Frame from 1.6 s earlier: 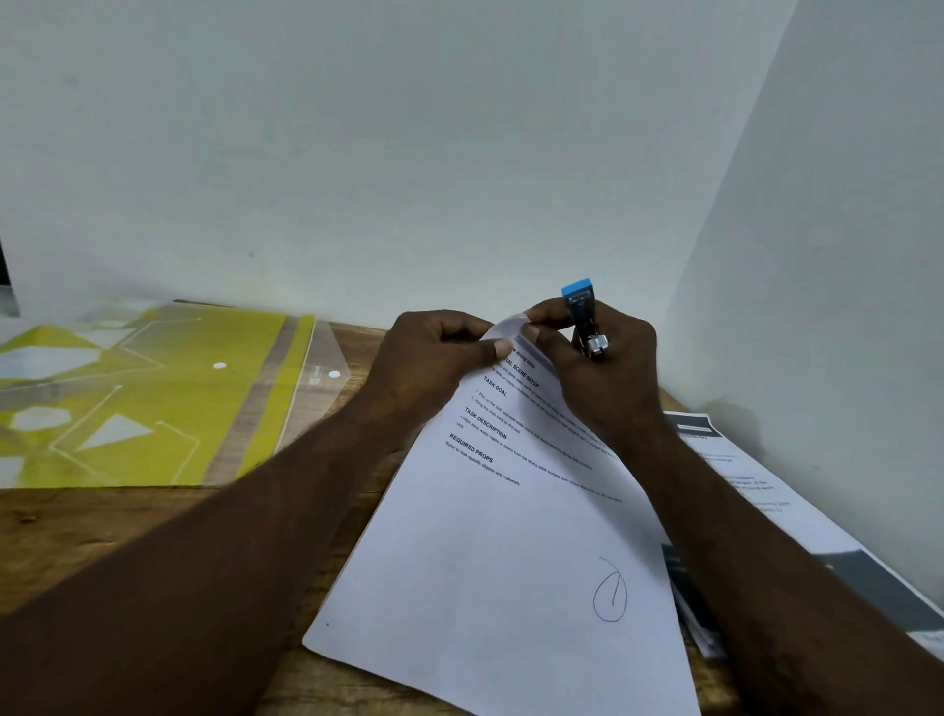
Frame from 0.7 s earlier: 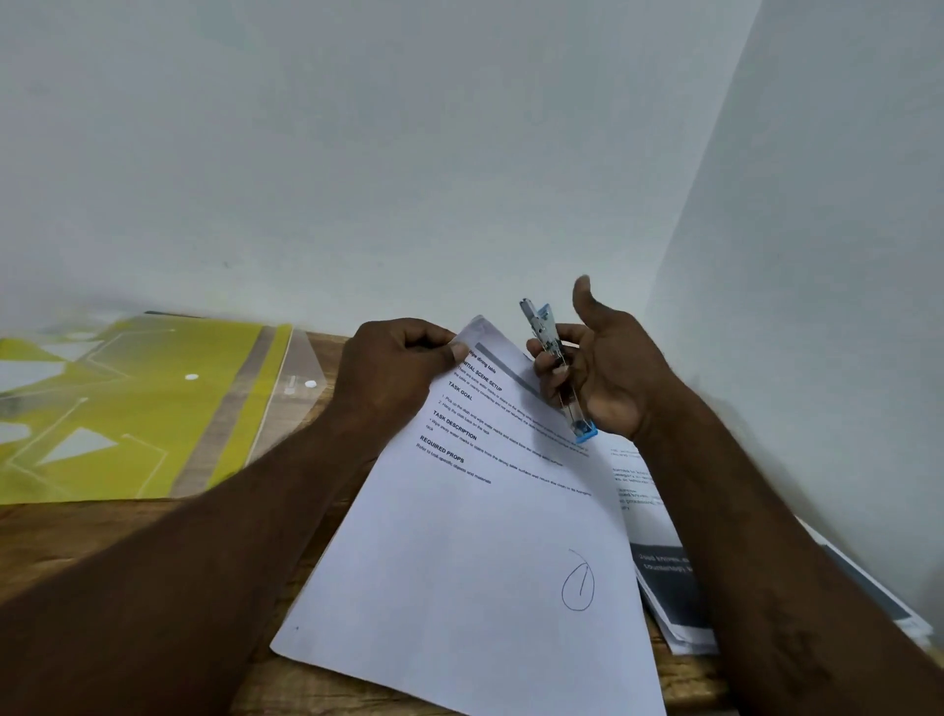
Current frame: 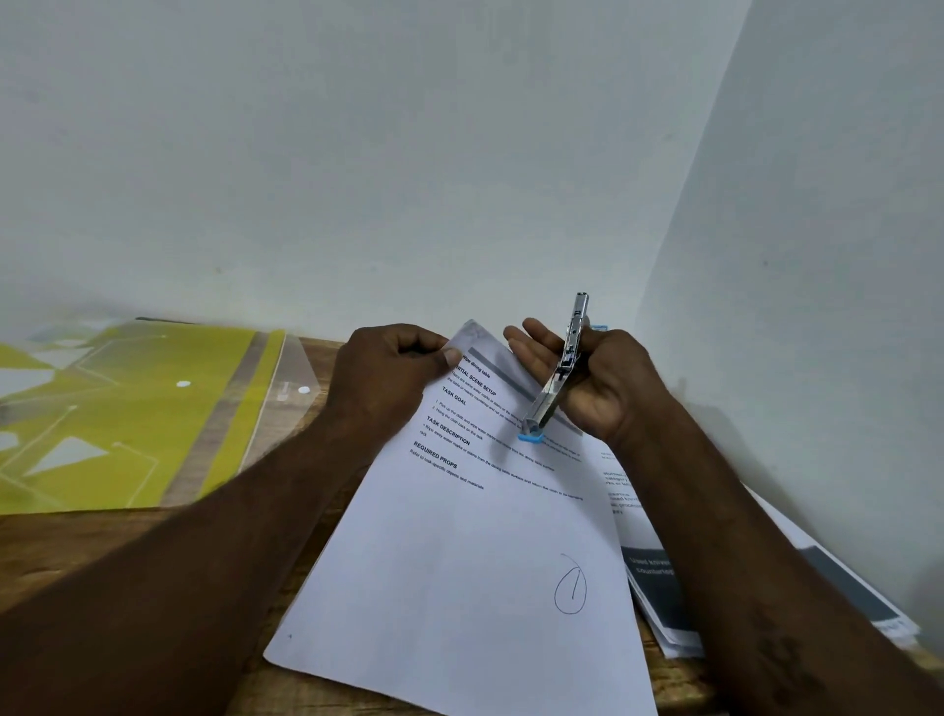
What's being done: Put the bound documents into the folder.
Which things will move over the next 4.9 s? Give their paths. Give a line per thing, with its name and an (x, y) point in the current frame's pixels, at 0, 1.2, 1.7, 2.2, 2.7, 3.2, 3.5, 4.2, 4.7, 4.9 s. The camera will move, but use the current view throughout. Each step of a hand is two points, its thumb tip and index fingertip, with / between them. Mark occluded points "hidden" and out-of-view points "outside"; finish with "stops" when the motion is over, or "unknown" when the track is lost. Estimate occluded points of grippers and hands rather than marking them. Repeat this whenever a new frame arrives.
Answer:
white printed sheets with circled mark: (475, 531) (471, 542) (474, 555) (476, 555) (477, 555) (475, 555) (475, 554) (476, 539) stops
small blue and metal stapler: (562, 369) (600, 343) (560, 330) (547, 333) (541, 343) (509, 338) (518, 347) (590, 312) (539, 324) (538, 325)
left hand: (458, 353)/(450, 357) (475, 371)/(477, 368) (492, 383)/(493, 379) (491, 378)/(491, 376) (494, 383)/(495, 379) (489, 376)/(493, 375) (493, 380)/(491, 383) (472, 361)/(472, 358) (469, 361)/(461, 358) (470, 350)/(463, 356)
right hand: (571, 330)/(550, 327) (599, 330)/(623, 314) (557, 305)/(554, 307) (525, 318)/(543, 335) (537, 338)/(538, 341) (488, 346)/(489, 361) (496, 372)/(494, 342) (547, 312)/(553, 301) (504, 347)/(519, 300) (501, 349)/(519, 300)

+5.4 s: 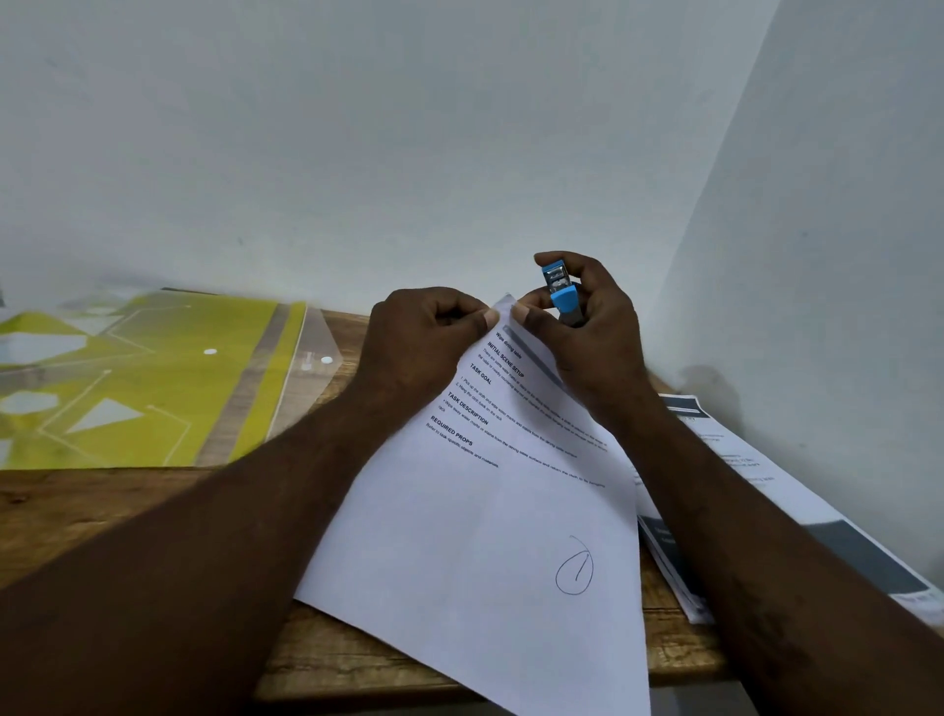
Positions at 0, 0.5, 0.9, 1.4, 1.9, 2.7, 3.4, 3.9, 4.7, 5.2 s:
left hand: (492, 310)/(487, 322) (492, 316)/(486, 321) (500, 316)/(490, 318) (493, 311)/(486, 317) (495, 312)/(484, 320) (500, 306)/(485, 302) (502, 314)/(482, 303) (503, 308)/(494, 305) (503, 313)/(486, 307) (500, 308)/(483, 301)

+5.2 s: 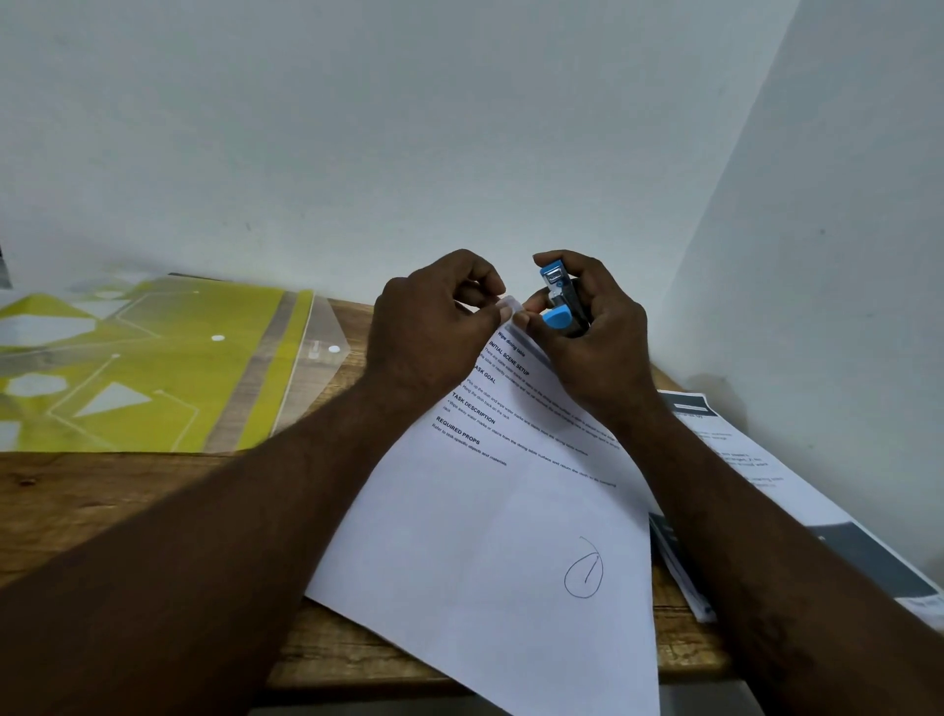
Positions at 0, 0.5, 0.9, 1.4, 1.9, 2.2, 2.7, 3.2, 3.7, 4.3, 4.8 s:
small blue and metal stapler: (563, 298) (559, 299) (556, 298) (550, 304) (554, 300) (554, 298) (552, 292) (557, 289) (571, 303) (561, 315) (557, 320)
left hand: (512, 300)/(494, 293) (507, 295)/(506, 285) (505, 296)/(510, 291) (501, 303)/(503, 297) (509, 319)/(497, 316) (507, 315)/(497, 313) (510, 321)/(502, 317) (506, 325)/(497, 324) (499, 319)/(490, 317) (506, 326)/(503, 323) (509, 325)/(505, 323)
right hand: (521, 309)/(546, 262) (516, 312)/(541, 263) (519, 307)/(543, 259) (510, 312)/(531, 267) (511, 313)/(535, 267) (513, 309)/(538, 264) (517, 303)/(535, 259) (514, 305)/(539, 258) (529, 340)/(543, 258) (510, 335)/(540, 277) (502, 346)/(534, 282)

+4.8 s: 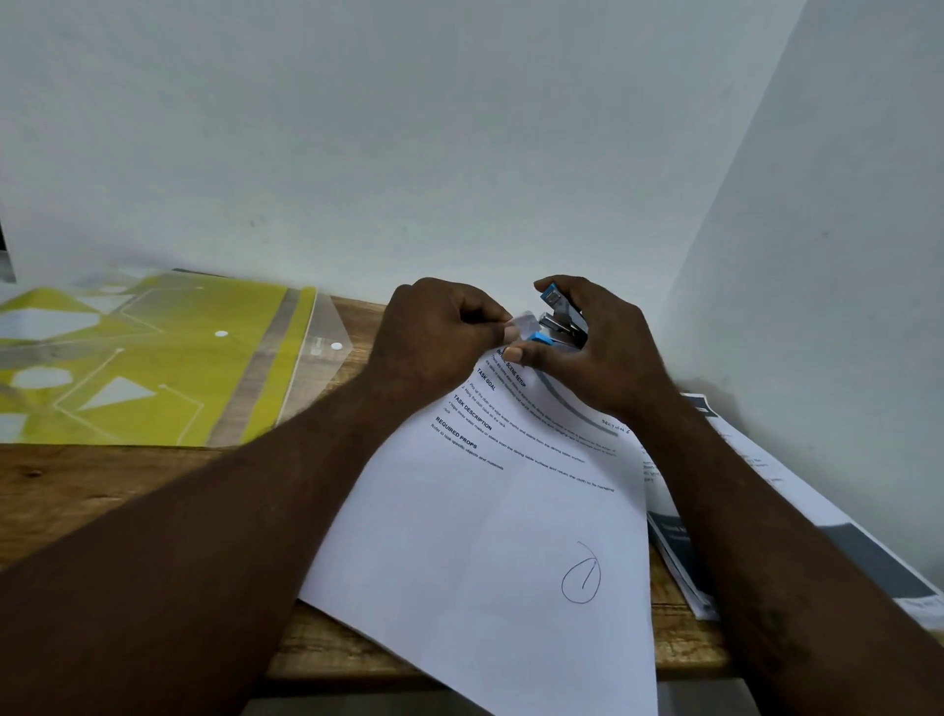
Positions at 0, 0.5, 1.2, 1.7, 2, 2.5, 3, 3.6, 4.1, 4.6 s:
small blue and metal stapler: (561, 319) (555, 324) (547, 328) (545, 327) (544, 331) (557, 324) (585, 302) (560, 309) (550, 322) (549, 323)
right hand: (506, 345)/(537, 281) (504, 356)/(536, 288) (496, 361)/(521, 305) (507, 341)/(515, 299) (530, 305)/(521, 309) (551, 286)/(538, 316) (602, 261)/(557, 299) (510, 335)/(532, 286) (504, 346)/(521, 293) (501, 346)/(520, 298)

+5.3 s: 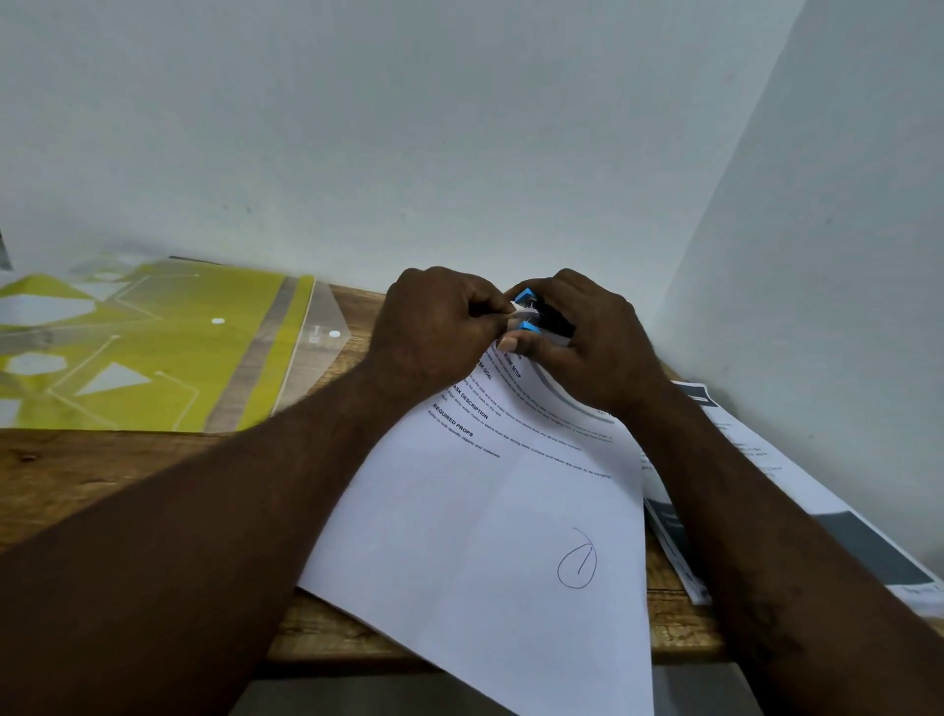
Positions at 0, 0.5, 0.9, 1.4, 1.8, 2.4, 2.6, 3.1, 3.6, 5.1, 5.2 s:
white printed sheets with circled mark: (501, 499) (501, 500) (500, 499) (500, 499) (498, 499) (500, 500) (501, 501) (499, 501) (500, 508) (483, 492) (483, 491)
small blue and metal stapler: (541, 316) (541, 318) (540, 319) (539, 320) (539, 320) (540, 320) (539, 320) (540, 318) (520, 324) stops
left hand: (515, 311)/(512, 306) (510, 309)/(511, 301) (508, 309)/(511, 302) (507, 313)/(511, 306) (504, 319)/(502, 311) (506, 321)/(506, 315) (507, 325)/(508, 319) (507, 324)/(509, 286) (524, 367)/(521, 310) (478, 328)/(487, 320) (481, 327)/(487, 320)
right hand: (502, 329)/(516, 297) (501, 331)/(514, 304) (502, 326)/(519, 309) (501, 330)/(518, 312) (504, 328)/(520, 313) (505, 326)/(523, 314) (505, 327)/(522, 316) (508, 321)/(522, 311) (504, 334)/(510, 313) (480, 355)/(523, 295) (487, 347)/(529, 308)

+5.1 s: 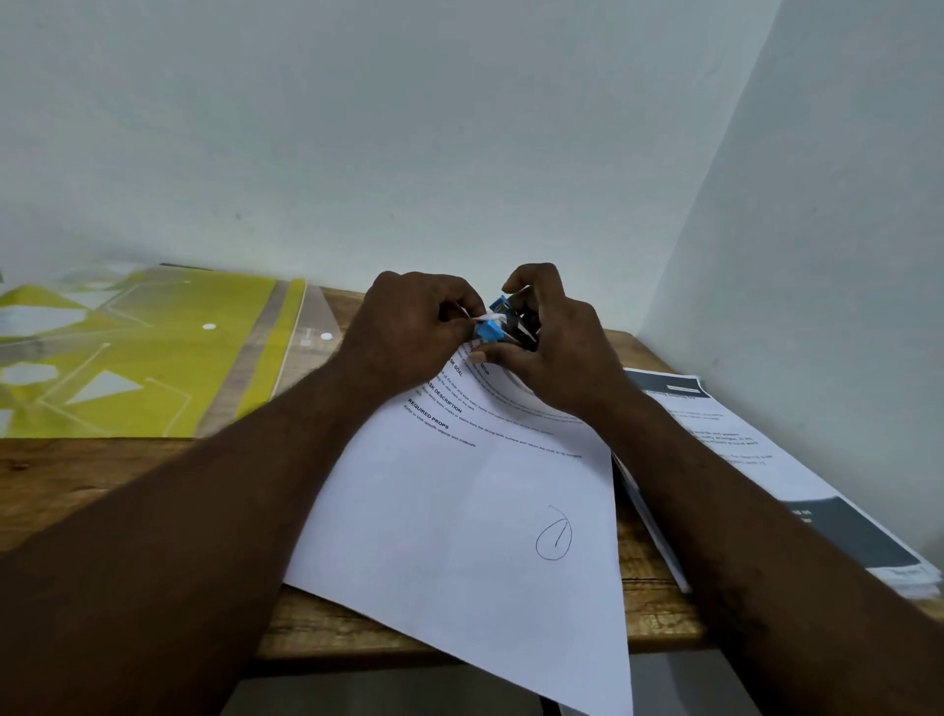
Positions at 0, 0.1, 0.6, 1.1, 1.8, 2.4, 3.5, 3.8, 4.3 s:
small blue and metal stapler: (506, 322) (507, 321) (501, 319) (503, 333) (508, 341) (520, 334) (533, 314) (511, 324) (522, 335)
left hand: (467, 326)/(476, 318) (471, 324)/(477, 317) (477, 317)/(471, 313) (478, 325)/(483, 315) (482, 322)/(491, 319) (456, 301)/(447, 313) (437, 305)/(431, 325) (438, 308)/(432, 326) (436, 295)/(431, 321)
right hand: (471, 353)/(511, 292) (477, 344)/(518, 304) (492, 324)/(510, 308) (497, 341)/(517, 332) (495, 343)/(512, 337) (504, 306)/(531, 314) (516, 286)/(540, 287) (493, 303)/(514, 303) (509, 301)/(536, 308)

